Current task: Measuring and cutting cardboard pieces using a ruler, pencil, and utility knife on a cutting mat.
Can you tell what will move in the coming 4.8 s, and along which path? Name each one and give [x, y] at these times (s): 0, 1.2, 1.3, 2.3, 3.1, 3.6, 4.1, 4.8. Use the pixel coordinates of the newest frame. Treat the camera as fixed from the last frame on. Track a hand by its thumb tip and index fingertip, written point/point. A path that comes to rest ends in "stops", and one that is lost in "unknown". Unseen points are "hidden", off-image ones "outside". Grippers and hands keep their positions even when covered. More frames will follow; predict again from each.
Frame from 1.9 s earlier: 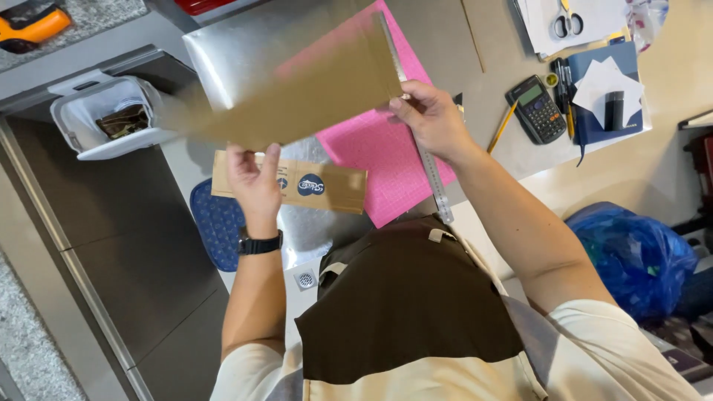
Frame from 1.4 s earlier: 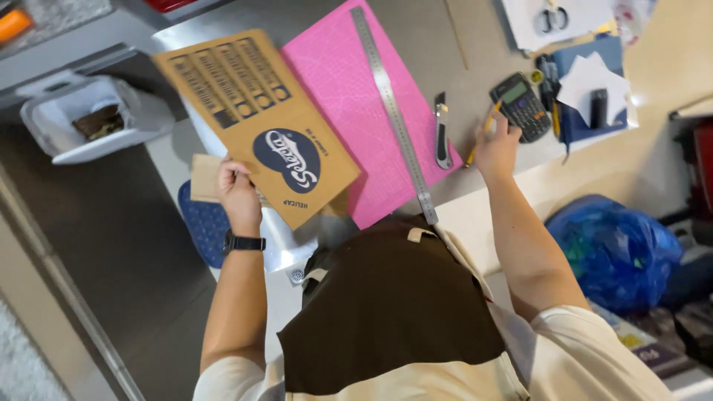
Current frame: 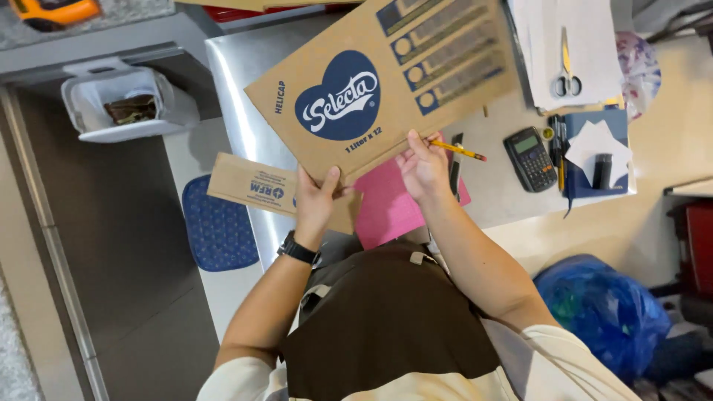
large Selecta cardboard panel: [381, 80] [385, 236] [381, 233] [332, 159] stops
yellow pencil: [455, 149] [380, 148] [379, 144] [364, 119] [383, 207] [385, 210] stops
left hand: [334, 166]/[307, 144] [290, 198]/[289, 187] [288, 198]/[290, 188] [287, 189]/[283, 179] [305, 187]/[279, 183] stops
right hand: [410, 132]/[422, 135] [387, 163]/[386, 156] [387, 163]/[386, 157] [344, 115]/[347, 119] [360, 199]/[361, 199] [361, 200]/[363, 203] stops

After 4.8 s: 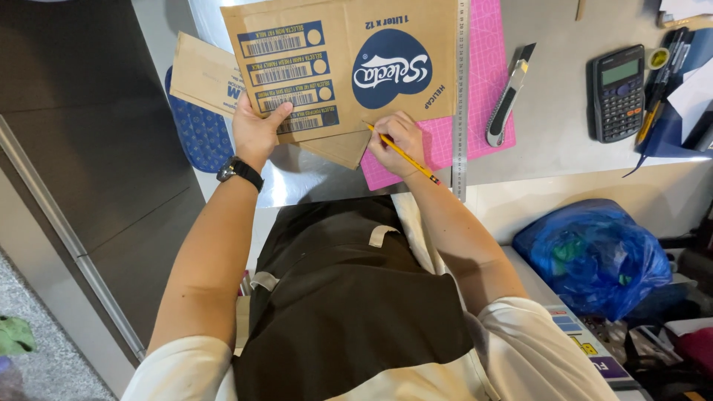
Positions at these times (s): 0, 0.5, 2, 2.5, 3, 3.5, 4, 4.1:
large Selecta cardboard panel: [345, 63] [345, 62] [345, 63] [344, 61] [327, 53] outside [306, 63] [308, 45]
yellow pencil: [403, 154] [403, 153] [406, 155] [410, 148] [472, 131] [477, 87] [511, 101] [512, 99]
left hand: [295, 103]/[272, 90] [293, 101]/[269, 87] [292, 102]/[269, 88] [289, 98]/[268, 84] [241, 97]/[227, 71] [226, 105]/[203, 70] [114, 23]/outside [70, 9]/outside
right hand: [375, 130]/[378, 137] [376, 129]/[377, 134] [379, 130]/[382, 136] [386, 124]/[388, 127] [454, 106]/[473, 110] [463, 51]/[488, 50] [453, 75]/[460, 44] [461, 62]/[471, 32]

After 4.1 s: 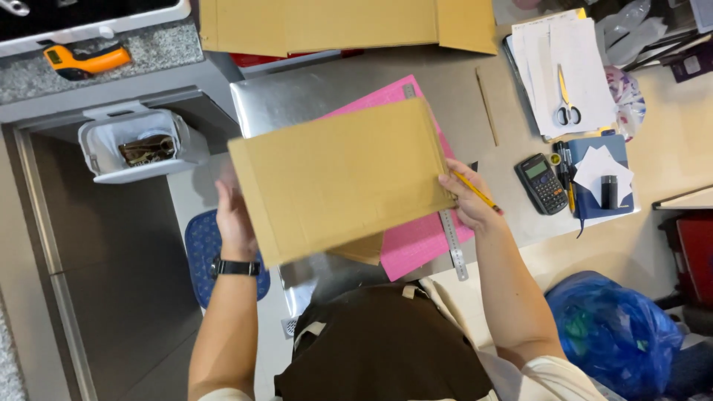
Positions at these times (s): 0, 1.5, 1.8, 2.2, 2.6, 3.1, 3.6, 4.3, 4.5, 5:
narrow cardboard strip: [356, 250] [306, 185] [301, 209] [292, 205] [312, 258] [349, 214] [370, 188] [424, 190] [431, 181] [443, 178]
yellow pencil: [476, 190] [410, 140] [426, 216] [415, 250] [386, 267] [401, 246] [442, 232] [472, 243] [482, 264] [478, 276]
steel ruler: [444, 214] [444, 214] [444, 214] [444, 214] [444, 214] [444, 214] [425, 165] [446, 173] [433, 196] [426, 216]
left hand: [223, 178]/[249, 161] [264, 216]/[218, 220] [272, 232]/[267, 234] [258, 209]/[253, 205] [280, 196]/[290, 173] [337, 196]/[322, 184] [335, 195]/[321, 185] [347, 200]/[349, 177] [356, 198]/[354, 173] [412, 166]/[393, 138]
right hand: [439, 175]/[439, 160] [399, 122]/[411, 124] [415, 207]/[430, 205] [404, 232]/[422, 228] [366, 275]/[364, 246] [400, 231]/[406, 218] [444, 225]/[455, 224] [478, 240]/[480, 236] [475, 254]/[487, 258] [467, 268]/[480, 268]

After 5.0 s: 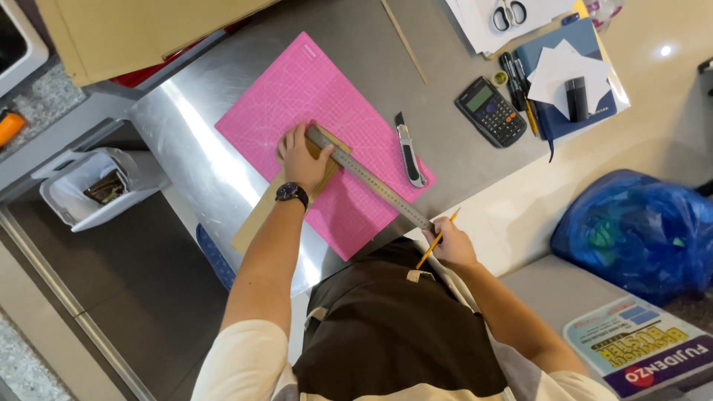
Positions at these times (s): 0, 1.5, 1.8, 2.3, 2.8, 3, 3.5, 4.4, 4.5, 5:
narrow cardboard strip: [292, 192] [290, 192] [286, 196] [292, 178] [333, 172] stops
yellow pencil: [438, 238] [435, 224] [432, 224] [437, 198] [424, 205] [412, 205] [423, 212] [465, 218] [469, 219] [503, 220]
steel ruler: [377, 185] [375, 175] [373, 171] [388, 141] [378, 168] [372, 172] [367, 172] [394, 182] [394, 183] [434, 165]
left hand: [332, 145]/[303, 120] [295, 209]/[249, 189] [306, 239]/[268, 197] [276, 190]/[297, 161] [308, 150]/[256, 131] [306, 149]/[253, 129] [303, 147]/[265, 124] [317, 164]/[281, 145] [327, 179]/[303, 160] [326, 190]/[357, 163]
right hand: [425, 232]/[438, 229] [423, 220]/[439, 215] [420, 218]/[438, 213] [426, 191]/[442, 189] [416, 198]/[428, 190] [406, 198]/[415, 191] [421, 204]/[426, 205] [457, 212]/[466, 212] [459, 216]/[468, 216] [494, 211]/[509, 213]

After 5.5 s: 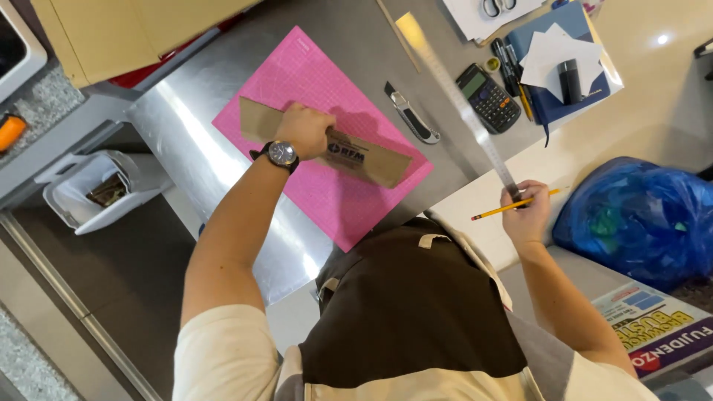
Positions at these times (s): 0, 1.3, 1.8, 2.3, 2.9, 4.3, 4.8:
narrow cardboard strip: [329, 143] [338, 137] [337, 136] [336, 135] [334, 148] [329, 173] [328, 173]
yellow pencil: [518, 204] [497, 204] [498, 200] [492, 194] [489, 195] [444, 194] [437, 198]
steel ruler: [463, 109] [424, 141] [422, 138] [412, 137] [411, 141] [372, 157] [362, 166]
left hand: [323, 132]/[336, 128] [356, 145]/[368, 127] [350, 144]/[368, 121] [350, 145]/[369, 122] [352, 169]/[364, 143] [282, 152]/[257, 143] [282, 138]/[252, 133]
right hand: [507, 188]/[527, 197] [483, 198]/[501, 198] [482, 193]/[502, 193] [476, 188]/[495, 188] [474, 190]/[493, 188] [427, 192]/[440, 192] [418, 197]/[432, 197]

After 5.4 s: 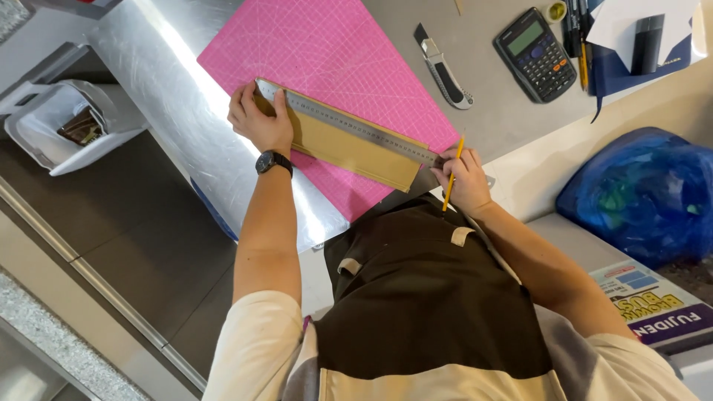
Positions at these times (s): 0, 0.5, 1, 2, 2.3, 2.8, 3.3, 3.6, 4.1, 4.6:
yellow pencil: [452, 175] [453, 175] [450, 175] [441, 161] [443, 162] [440, 162] [437, 163] [436, 162] [446, 188] [488, 196]
steel ruler: [373, 134] [373, 133] [374, 133] [370, 134] [372, 135] [371, 136] [371, 136] [371, 137] [374, 136] [411, 117]
left hand: [282, 89]/[253, 83] [281, 93]/[254, 85] [281, 93]/[253, 85] [280, 94]/[253, 86] [279, 95]/[254, 86] [280, 95]/[255, 87] [280, 95]/[255, 87] [279, 95]/[254, 87] [293, 106]/[254, 87] [354, 186]/[371, 161]
right hand: [433, 167]/[448, 172] [433, 166]/[448, 173] [432, 164]/[446, 169] [409, 141]/[410, 139] [410, 144]/[411, 143] [408, 145]/[410, 143] [407, 145]/[409, 145] [407, 145]/[409, 144] [439, 169]/[442, 172] [474, 176]/[486, 180]

